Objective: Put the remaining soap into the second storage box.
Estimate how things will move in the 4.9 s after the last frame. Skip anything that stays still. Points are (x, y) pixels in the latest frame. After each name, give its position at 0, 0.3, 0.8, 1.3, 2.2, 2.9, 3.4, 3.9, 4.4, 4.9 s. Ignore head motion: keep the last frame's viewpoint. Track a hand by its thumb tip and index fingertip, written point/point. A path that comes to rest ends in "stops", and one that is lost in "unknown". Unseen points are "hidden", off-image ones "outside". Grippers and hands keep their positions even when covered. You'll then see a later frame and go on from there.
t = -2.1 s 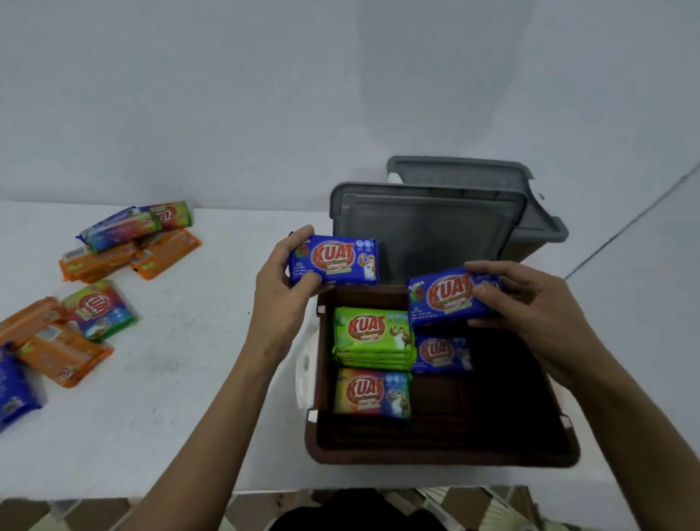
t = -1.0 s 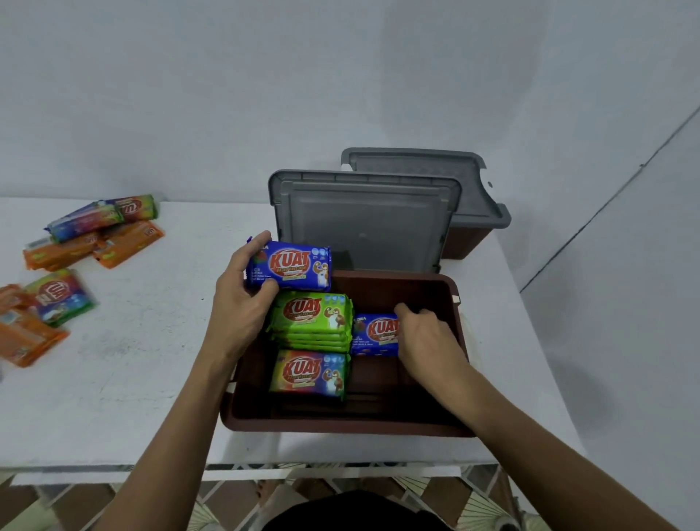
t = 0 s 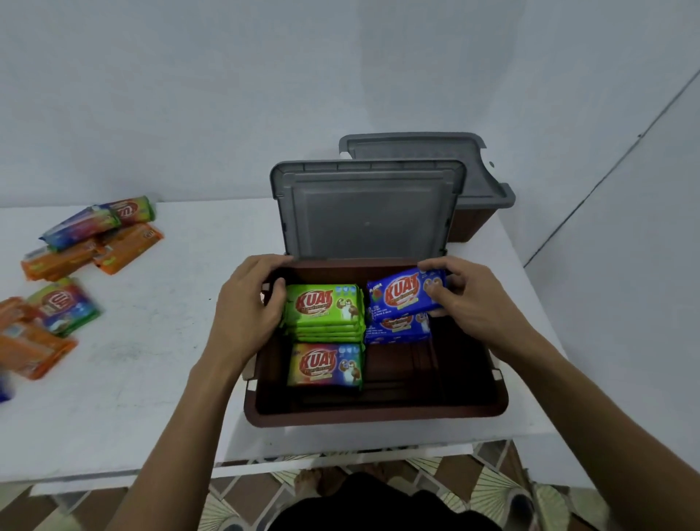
blue Kuat soap bar: (406, 293) (396, 308) (393, 313) (382, 316) stops
blue Kuat soap bar: (3, 389) (3, 389) (3, 389) (3, 389) (3, 389) outside outside (156, 282) (259, 254) (278, 263)
rainbow Kuat soap bar: (62, 305) (62, 305) (62, 305) (62, 305) (62, 305) (38, 301) (66, 270) (183, 241) (313, 294) (316, 352)
left hand: (278, 278)/(290, 258) (272, 285)/(289, 270) (275, 287)/(288, 270) (271, 283)/(280, 272) (26, 343)/(10, 340) outside outside (128, 271)/(106, 256) (246, 252)/(220, 230) (268, 265)/(247, 245)
right hand: (425, 282)/(421, 262) (410, 297)/(409, 284) (399, 332)/(409, 293) (394, 268)/(388, 257) (104, 266)/(101, 259) (34, 325)/(55, 282) (67, 254)/(59, 239) (198, 221)/(193, 211) (347, 290)/(339, 268) (335, 351)/(331, 334)

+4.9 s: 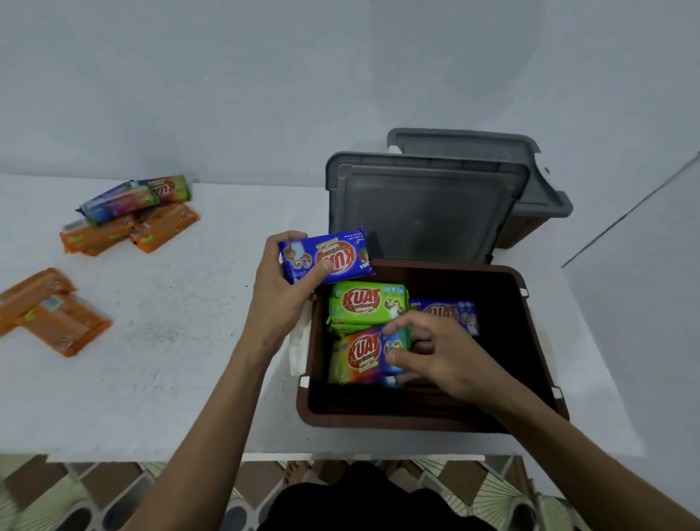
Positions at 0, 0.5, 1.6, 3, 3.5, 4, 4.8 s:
blue Kuat soap bar: (326, 257) (329, 259) (409, 279) (442, 312) (438, 319) stops
left hand: (325, 260)/(303, 237) (328, 261)/(306, 237) (368, 249)/(360, 216) (325, 271)/(331, 252) (263, 282)/(264, 267) (107, 268)/(107, 259) (88, 194)/(89, 194)
right hand: (388, 354)/(384, 336) (378, 363)/(386, 345) (403, 304)/(398, 260) (447, 316)/(461, 290) (319, 229)/(320, 210) (158, 209)/(154, 197) (128, 218)/(139, 188)

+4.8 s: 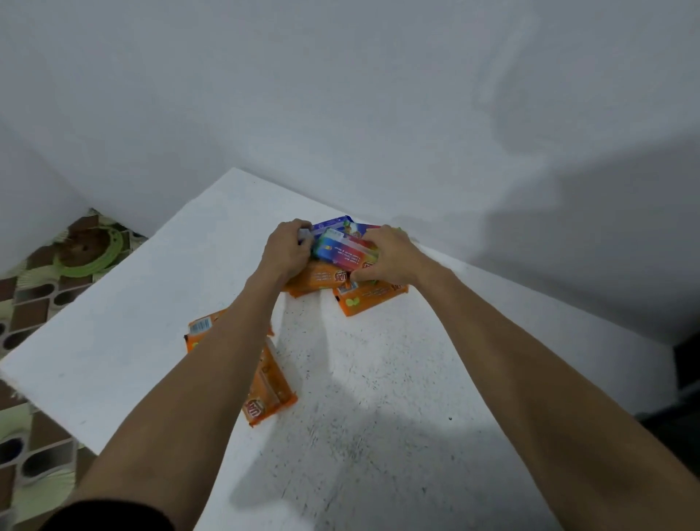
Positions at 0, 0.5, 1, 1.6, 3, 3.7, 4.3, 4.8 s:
blue Kuat soap bar: (330, 227) (325, 229) (316, 229) (433, 337) outside outside outside outside
rainbow Kuat soap bar: (346, 251) (377, 245) (439, 271) (606, 449) outside outside stops
left hand: (312, 230)/(309, 225) (323, 244)/(305, 229) (315, 238)/(293, 226) (454, 353)/(433, 307) outside outside outside outside
right hand: (344, 276)/(360, 237) (377, 272)/(394, 242) (418, 268)/(421, 254) (659, 439)/(657, 396) outside outside outside outside

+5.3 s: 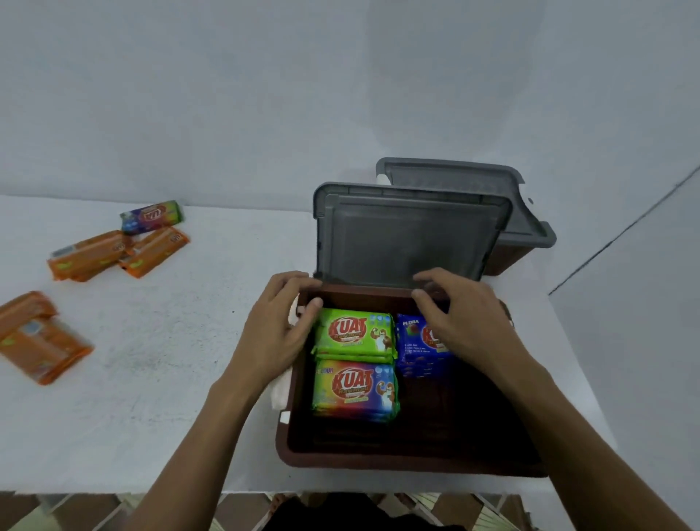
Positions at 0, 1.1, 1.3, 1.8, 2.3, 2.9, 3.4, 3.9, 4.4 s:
rainbow Kuat soap bar: (151, 217) (144, 215) (147, 218) (166, 223) (167, 208) (239, 238) (361, 326) (357, 380) (356, 384)
orange Kuat soap bar: (86, 254) (100, 244) (101, 247) (101, 249) (112, 260) (158, 250) (290, 260) (318, 278) (325, 285)
left hand: (317, 299)/(320, 289) (111, 248)/(98, 236) (112, 253)/(99, 233) (112, 259)/(99, 234) (133, 274)/(93, 232) (175, 266)/(129, 233) (285, 281)/(258, 244) (317, 292)/(288, 257) (321, 300)/(297, 260)
right hand: (414, 290)/(413, 275) (149, 215)/(147, 199) (150, 223)/(143, 200) (165, 237)/(166, 201) (158, 215)/(164, 191) (248, 223)/(240, 183) (390, 319)/(380, 296) (380, 376)/(373, 359) (398, 350)/(391, 332)

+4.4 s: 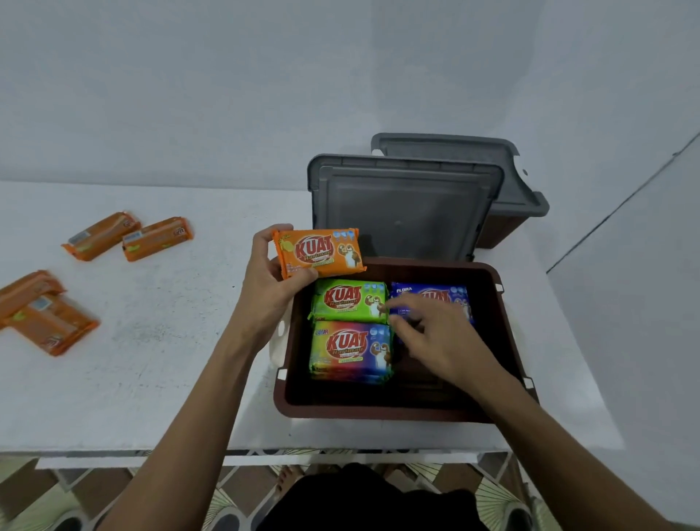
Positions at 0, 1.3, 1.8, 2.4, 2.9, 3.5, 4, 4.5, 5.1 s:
orange Kuat soap bar: (319, 253) (432, 358) (419, 363) stops
orange Kuat soap bar: (156, 238) (156, 238) (156, 238) (156, 238) (156, 238) (147, 241) (164, 251) (203, 241) (393, 267)
orange Kuat soap bar: (55, 323) (55, 323) (55, 323) (55, 323) (55, 323) (42, 318) (53, 313) (137, 264) (301, 235)
left hand: (316, 267)/(291, 229) (353, 289)/(348, 252) (353, 290)/(347, 254) (338, 283)/(338, 259) (164, 279)/(160, 264) (89, 301)/(52, 294) (87, 306)/(62, 290) (138, 260)/(117, 238) (301, 257)/(275, 210)
right hand: (391, 314)/(384, 297) (443, 354)/(436, 337) (427, 359)/(427, 342) (434, 314)/(427, 301) (219, 228)/(217, 222) (139, 255)/(126, 221) (144, 265)/(125, 218) (219, 241)/(202, 223) (413, 263)/(403, 237)

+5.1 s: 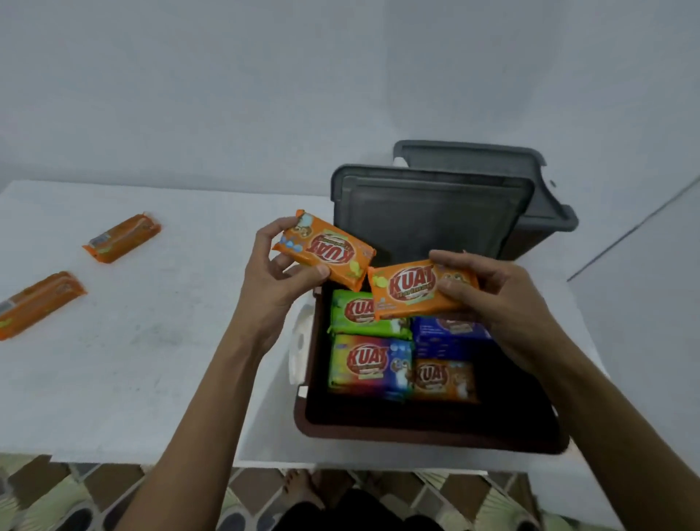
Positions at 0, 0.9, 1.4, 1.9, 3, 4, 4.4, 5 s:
orange Kuat soap bar: (422, 288) (461, 377) (455, 380) (501, 401) (501, 401) hidden hidden hidden
orange Kuat soap bar: (326, 250) (360, 264) (364, 264) (377, 275) (460, 372) (454, 380) hidden hidden
orange Kuat soap bar: (38, 303) (38, 303) (38, 303) (38, 303) (38, 303) (38, 303) (38, 303) (60, 299)
left hand: (325, 272)/(300, 223) (369, 269)/(348, 237) (370, 270)/(351, 237) (375, 271)/(351, 237) (351, 290)/(353, 281) (318, 283)/(323, 279) (158, 287)/(159, 276) (66, 303)/(43, 276)
right hand: (442, 283)/(432, 255) (463, 365)/(454, 347) (455, 372)/(459, 361) (470, 310)/(466, 293) (467, 364)/(458, 347) (450, 305)/(443, 298) (234, 246)/(232, 244) (115, 249)/(84, 227)

